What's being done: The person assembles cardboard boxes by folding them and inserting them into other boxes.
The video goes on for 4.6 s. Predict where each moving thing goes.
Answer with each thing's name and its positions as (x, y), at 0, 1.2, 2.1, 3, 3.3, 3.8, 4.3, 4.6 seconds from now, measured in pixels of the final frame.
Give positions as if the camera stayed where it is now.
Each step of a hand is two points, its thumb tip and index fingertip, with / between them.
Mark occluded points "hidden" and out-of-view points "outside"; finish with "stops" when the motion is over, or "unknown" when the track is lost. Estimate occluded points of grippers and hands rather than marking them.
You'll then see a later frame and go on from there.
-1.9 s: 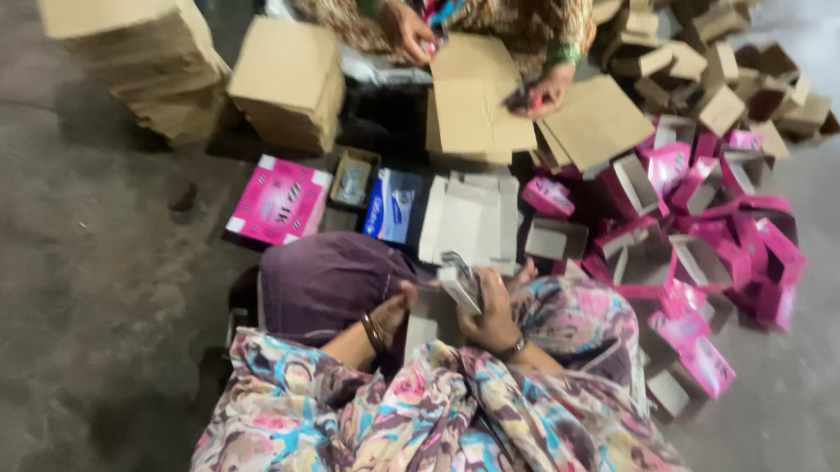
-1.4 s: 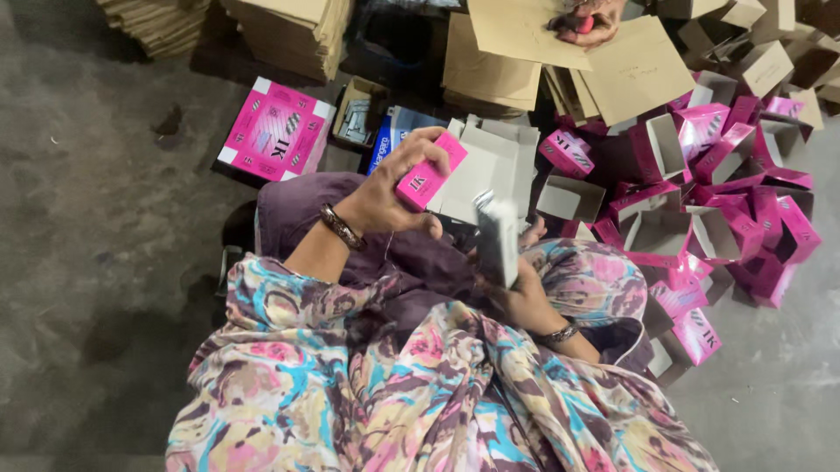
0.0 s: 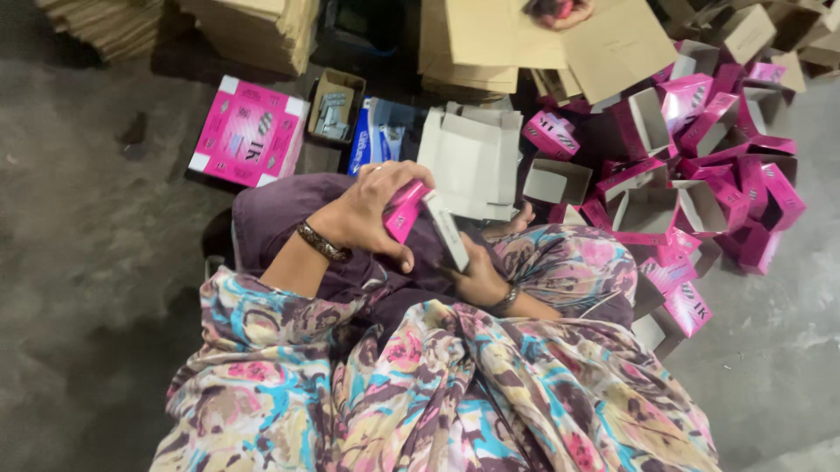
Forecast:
white and metal stapler: (445, 231) (491, 161) (505, 159) (519, 161) (508, 164) (481, 166) (540, 167) (523, 188)
pink cardboard box: (407, 210) (639, 201) stops
pink cardboard box: (470, 164) (456, 174) (454, 178) (472, 210) (470, 205) (475, 239) (461, 251) (451, 257)
left hand: (411, 271)/(422, 189) (439, 206)/(405, 159) (420, 170)/(418, 162) (453, 194)/(447, 161) (445, 176)/(437, 145) (462, 182)/(451, 193) (438, 175)/(462, 183) (441, 168)/(464, 157)
right hand: (437, 267)/(438, 237) (478, 196)/(482, 187) (477, 190)/(482, 182) (511, 196)/(501, 192) (493, 203)/(490, 195) (474, 211)/(463, 211) (488, 215)/(491, 179) (486, 220)/(496, 199)

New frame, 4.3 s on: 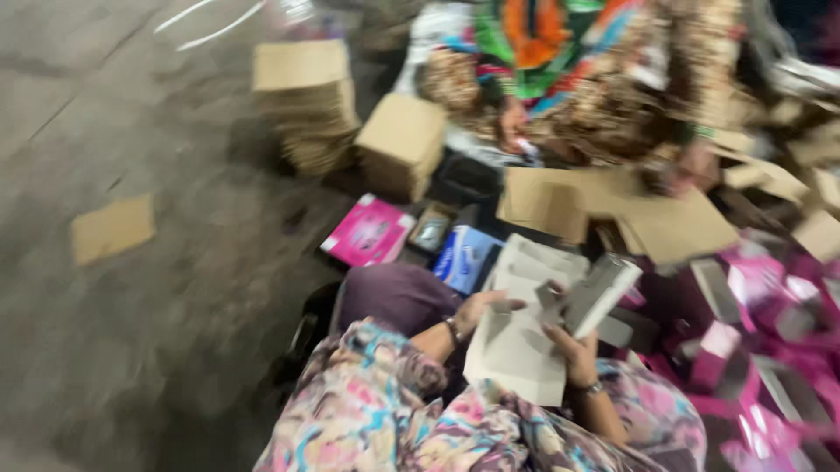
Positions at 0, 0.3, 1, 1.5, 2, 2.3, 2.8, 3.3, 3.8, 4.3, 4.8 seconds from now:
white and metal stapler: (598, 296) (581, 312) (560, 294) (512, 360) (495, 363) (513, 352) (514, 342) (600, 340) (537, 327) (559, 321) (533, 332)
pink cardboard box: (517, 351) (518, 350) (495, 314) (497, 288) (490, 304) (483, 291) (491, 305) (521, 306) (489, 371) (480, 357) (467, 363)
left hand: (504, 289)/(525, 301) (509, 282)/(530, 277) (469, 303)/(496, 278) (490, 344)/(504, 290) (479, 357)/(500, 305) (470, 342)/(482, 295) (486, 359)/(509, 288) (513, 357)/(515, 270) (476, 372)/(498, 329) (476, 319)/(486, 326) (453, 305)/(463, 336)
right hand: (546, 330)/(552, 299) (544, 334)/(555, 318) (533, 328)/(545, 320) (508, 397)/(506, 370) (486, 398)/(490, 360) (503, 390)/(501, 362) (502, 376)/(507, 354) (590, 353)/(570, 344) (525, 371)/(522, 349) (529, 348)/(534, 338) (508, 363)/(524, 328)

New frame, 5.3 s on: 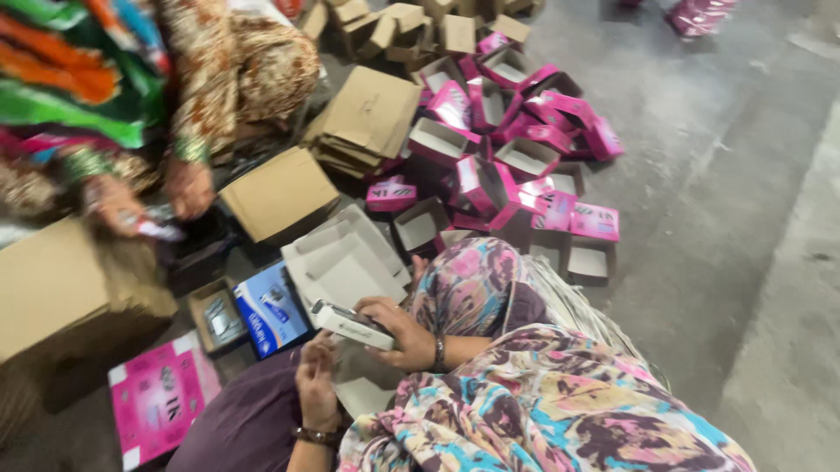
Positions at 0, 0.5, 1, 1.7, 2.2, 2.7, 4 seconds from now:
white and metal stapler: (352, 326) (345, 338) (382, 274) (367, 378) (362, 362) (354, 354) (349, 244)
pink cardboard box: (362, 378) (360, 394) (311, 355) (288, 376) (267, 391) (281, 389) (361, 274)
pink cardboard box: (344, 266) (344, 266) (344, 266) (344, 266) (344, 266) (344, 266) (331, 291)
left hand: (313, 351)/(330, 356) (317, 370)/(343, 346) (325, 393)/(292, 326) (340, 424)/(304, 366) (309, 436)/(275, 380) (320, 423)/(284, 347) (354, 328)/(306, 307)
right hand: (367, 353)/(358, 321) (363, 369)/(354, 322) (389, 327)/(378, 322) (385, 405)/(358, 382) (385, 398)/(361, 371) (372, 385)/(355, 362) (357, 284)/(357, 270)

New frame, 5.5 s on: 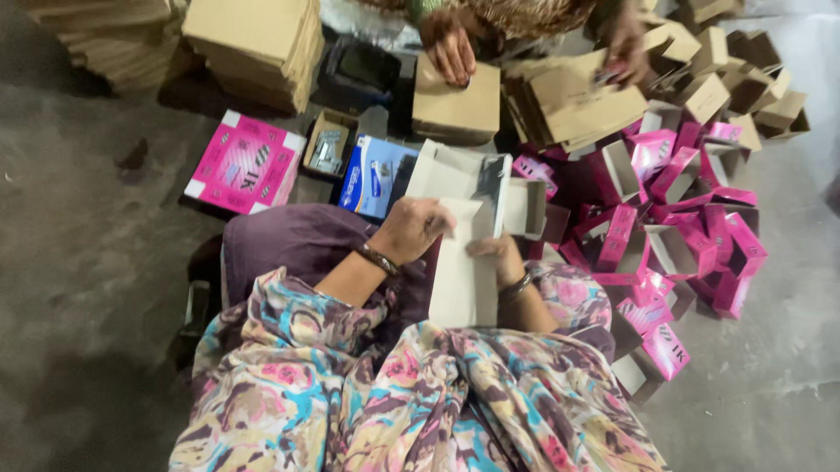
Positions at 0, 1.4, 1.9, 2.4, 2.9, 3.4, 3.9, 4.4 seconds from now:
white and metal stapler: (492, 197) (479, 222) (511, 225) (444, 270) (443, 273) (435, 268) (453, 255) (497, 243)
pink cardboard box: (463, 266) (440, 280) (440, 184) (413, 198) (413, 203) (406, 206) (416, 220) (438, 209)
left hand: (455, 220)/(450, 223) (425, 214)/(460, 217) (424, 232)/(409, 144) (418, 266)/(420, 212) (406, 278)/(420, 218) (401, 279)/(407, 212) (411, 287)/(426, 212) (436, 270)/(424, 166)
right hand: (481, 247)/(475, 245) (471, 245)/(485, 216) (474, 270)/(477, 239) (444, 311)/(435, 277) (442, 312)/(433, 267) (437, 310)/(428, 276) (444, 288)/(445, 261) (489, 264)/(475, 252)

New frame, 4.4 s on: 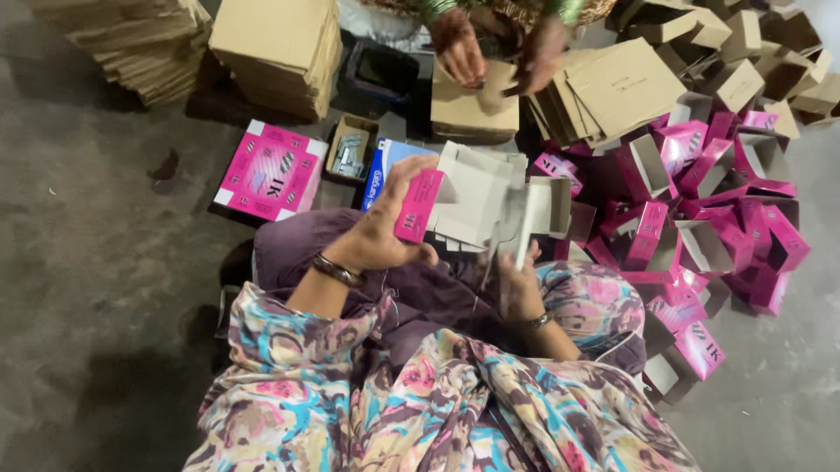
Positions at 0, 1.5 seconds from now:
pink cardboard box: (444, 206) (437, 279)
left hand: (446, 266)/(430, 159) (415, 222)/(428, 245)
right hand: (503, 256)/(488, 243) (468, 279)/(471, 241)

